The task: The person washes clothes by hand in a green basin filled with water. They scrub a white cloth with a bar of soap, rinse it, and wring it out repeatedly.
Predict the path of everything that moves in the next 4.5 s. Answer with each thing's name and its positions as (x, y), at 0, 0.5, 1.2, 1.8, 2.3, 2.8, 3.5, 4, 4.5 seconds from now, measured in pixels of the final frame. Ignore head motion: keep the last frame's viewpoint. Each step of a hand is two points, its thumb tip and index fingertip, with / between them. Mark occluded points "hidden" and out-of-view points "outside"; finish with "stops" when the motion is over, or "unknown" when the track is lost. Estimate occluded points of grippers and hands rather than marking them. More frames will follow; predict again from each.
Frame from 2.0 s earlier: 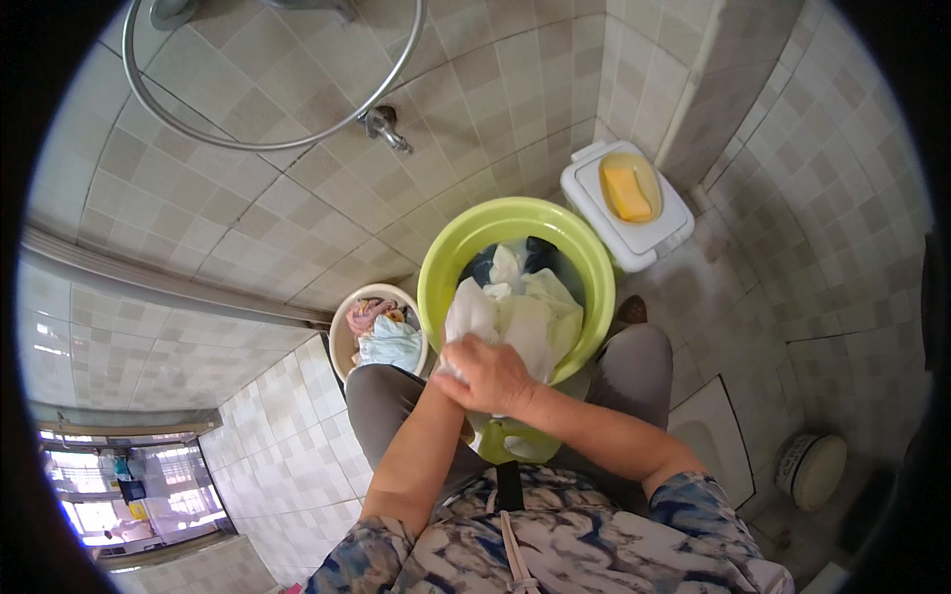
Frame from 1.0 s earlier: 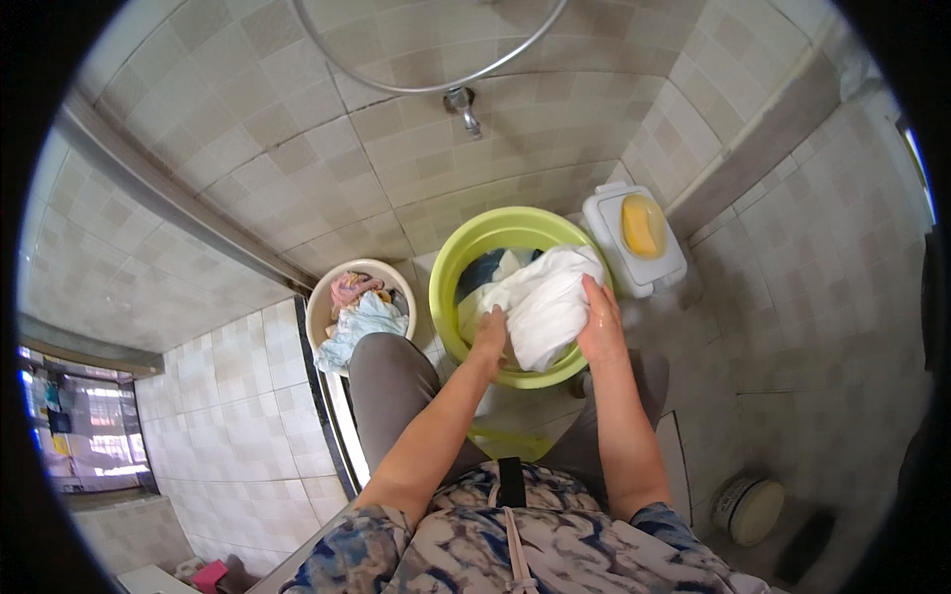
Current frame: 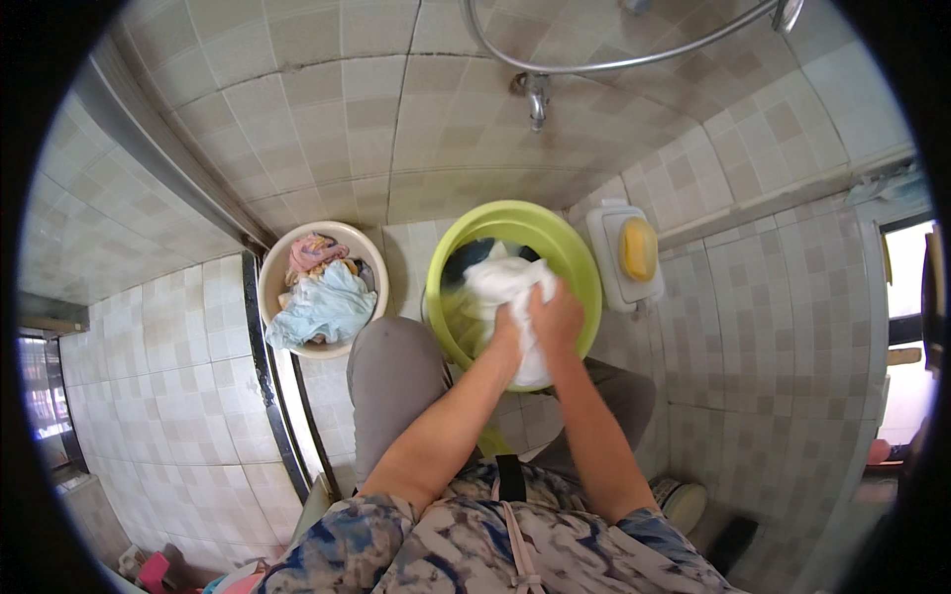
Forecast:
white cloth: (519, 300) (520, 311) (491, 303) (498, 305) (515, 299) (547, 327) (552, 325) (526, 314) (523, 316)
left hand: (524, 289)/(535, 288) (505, 266)/(540, 274) (496, 284)/(512, 281) (512, 279)/(529, 283) (569, 325)/(566, 302) (532, 272)/(516, 277) (541, 280)/(530, 253) (346, 369)/(364, 383) (348, 380)/(370, 394)
right hand: (530, 293)/(547, 285) (526, 331)/(526, 317) (502, 329)/(502, 311) (498, 312)/(510, 318) (588, 307)/(564, 295) (560, 323)/(559, 304) (590, 298)/(590, 290) (571, 294)/(570, 285) (563, 297)/(564, 289)

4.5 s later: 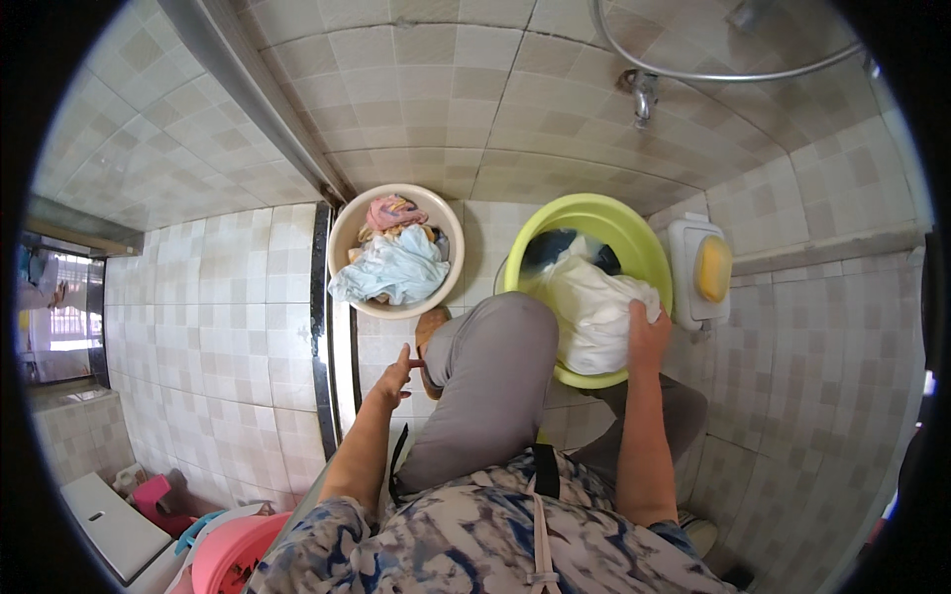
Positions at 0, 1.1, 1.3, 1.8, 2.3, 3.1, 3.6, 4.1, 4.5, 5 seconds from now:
white cloth: (594, 313) (571, 315) (575, 311) (595, 310) (609, 303) (559, 303) (597, 291) (581, 306) (615, 306) (611, 304)
left hand: (405, 345)/(423, 363) (581, 288)/(599, 292) (575, 285)/(593, 283) (583, 278)/(594, 270) (588, 264)/(596, 272) (569, 279)/(583, 276) (610, 311)/(624, 299) (615, 371)/(625, 360) (605, 308)/(601, 300) (592, 265)/(615, 270)
right hand: (636, 301)/(638, 294) (580, 292)/(594, 291) (590, 287)/(608, 270) (634, 288)/(635, 275) (634, 293)/(630, 281) (568, 304)/(584, 291) (649, 311)/(642, 286) (619, 321)/(609, 308) (666, 309)/(662, 290) (660, 320)/(640, 301)

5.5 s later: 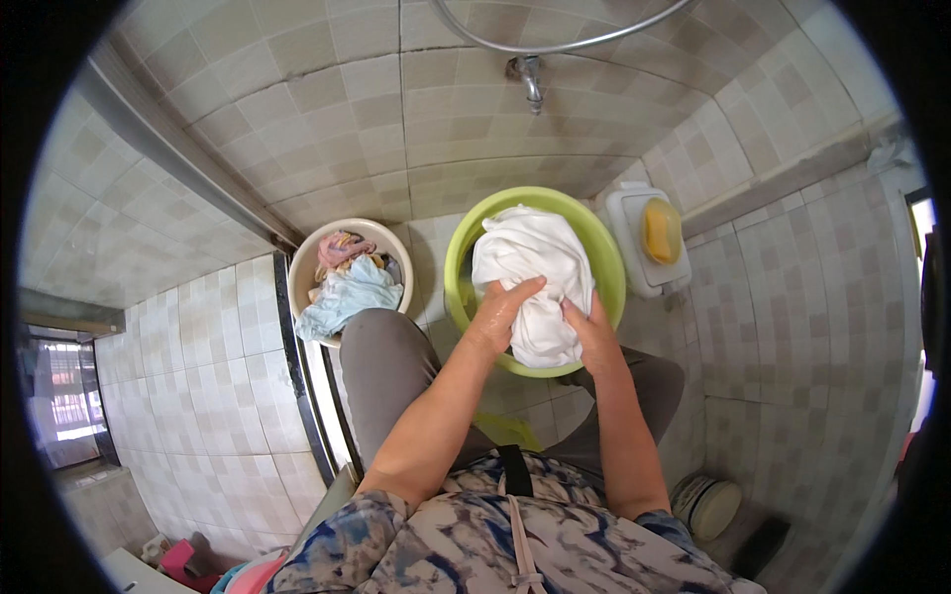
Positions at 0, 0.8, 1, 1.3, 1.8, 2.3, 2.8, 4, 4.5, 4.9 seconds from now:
white cloth: (535, 281) (535, 293) (533, 295) (536, 295) (538, 322) (550, 297) (548, 318) (524, 276) (498, 279) (490, 287)
yellow bar of soap: (657, 233) (657, 233) (653, 225) (655, 220) (531, 266) (599, 255) hidden (578, 292) (581, 312) (524, 250)
left hand: (544, 282)/(544, 267) (540, 289)/(532, 277) (550, 297)/(538, 275) (555, 299)/(541, 273) (559, 316)/(551, 289) (571, 335)/(568, 308) (560, 329)/(564, 312) (504, 277)/(497, 266) (512, 274)/(516, 247) (474, 257)/(501, 241)
right hand: (575, 296)/(571, 280) (643, 240)/(654, 232) (645, 238)/(662, 218) (653, 229)/(661, 207) (515, 274)/(518, 252) (602, 250)/(587, 249) (554, 283)/(538, 297) (571, 294)/(571, 273) (550, 321)/(554, 292) (504, 252)/(520, 231)

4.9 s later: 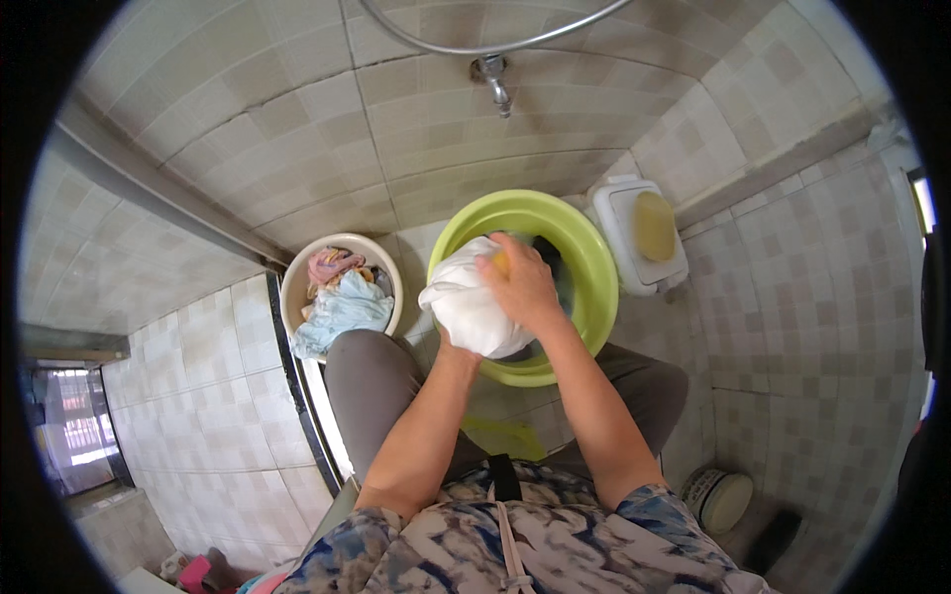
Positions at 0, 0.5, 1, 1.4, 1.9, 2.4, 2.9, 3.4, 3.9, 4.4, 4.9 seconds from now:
white cloth: (474, 300) (506, 296) (497, 291) (495, 294) (529, 290) (518, 303) (516, 303) (525, 303) (538, 302) (543, 304) (514, 316)
yellow bar of soap: (501, 264) (662, 248) (647, 234) (648, 241) stops
left hand: (455, 270)/(483, 251) (530, 279)/(526, 258) (504, 275)/(509, 252) (473, 270)/(495, 252) (477, 269)/(502, 262) (503, 289)/(525, 285) (509, 289)/(530, 288) (515, 290)/(536, 286) (512, 283)/(513, 276) (518, 290)/(510, 285) (495, 281)/(515, 285)
right hand: (485, 264)/(502, 240) (653, 229)/(666, 212) (644, 238)/(655, 216) (550, 294)/(545, 270) (594, 269)/(578, 270) (527, 260)/(529, 276) (532, 265)/(530, 283) (558, 275)/(548, 285) (594, 290)/(583, 292) (600, 287)/(584, 287) (491, 348)/(497, 331)

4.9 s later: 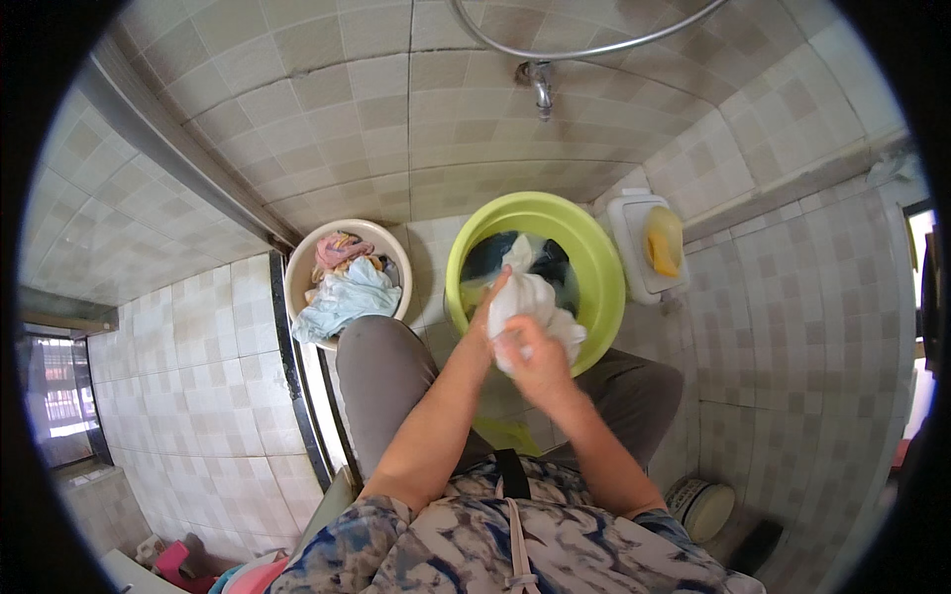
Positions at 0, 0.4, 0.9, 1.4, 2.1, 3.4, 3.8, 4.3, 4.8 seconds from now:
white cloth: (529, 312) (532, 318) (525, 312) (536, 311) (543, 315) (507, 303) (545, 311) (563, 301) (507, 306)
left hand: (511, 277)/(527, 283) (517, 288)/(537, 289) (503, 288)/(522, 288) (525, 283)/(545, 286) (511, 276)/(518, 274) (498, 289)/(511, 291) (521, 287)/(534, 278) (516, 271)/(537, 277) (477, 265)/(510, 269)
right hand: (508, 340)/(515, 324) (534, 278)/(540, 289) (511, 279)/(520, 290) (553, 259)/(557, 274) (597, 299)/(574, 295) (489, 310)/(501, 319) (591, 285)/(558, 286) (611, 276)/(603, 264) (482, 353)/(480, 335)

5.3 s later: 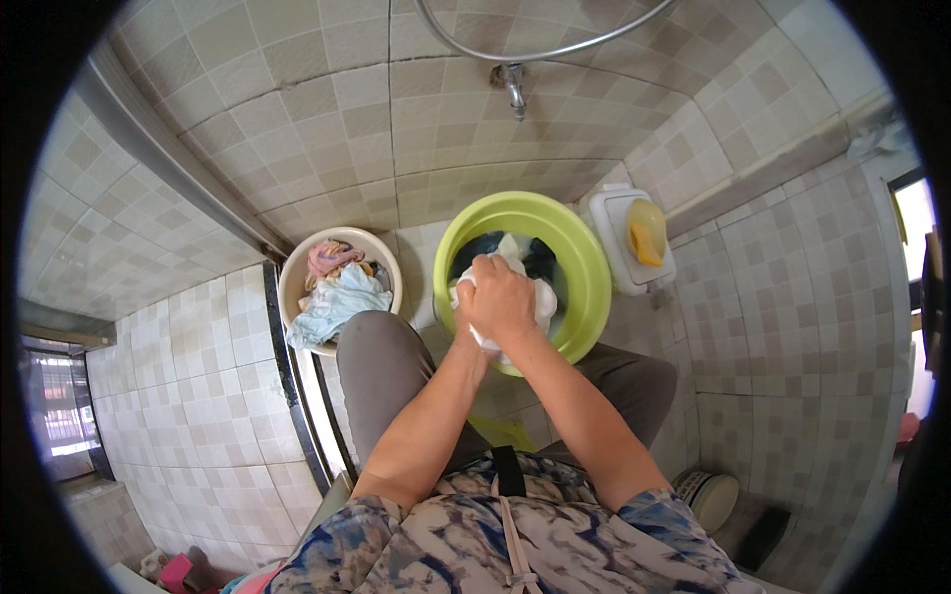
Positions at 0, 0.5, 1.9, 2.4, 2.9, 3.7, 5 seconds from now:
white cloth: (502, 306) (511, 308) (487, 294) (489, 302) (520, 302) (537, 292) (506, 287)
left hand: (471, 271)/(495, 262) (488, 277)/(511, 272) (461, 276)/(486, 268) (470, 284)/(497, 276) (491, 268)/(517, 261) (563, 326)/(558, 332) (489, 276)/(513, 274)
right hand: (476, 279)/(486, 277) (530, 267)/(534, 270) (458, 312)/(468, 292) (458, 323)/(476, 310) (568, 273)/(553, 287) (594, 278)/(579, 270) (498, 285)/(524, 274)

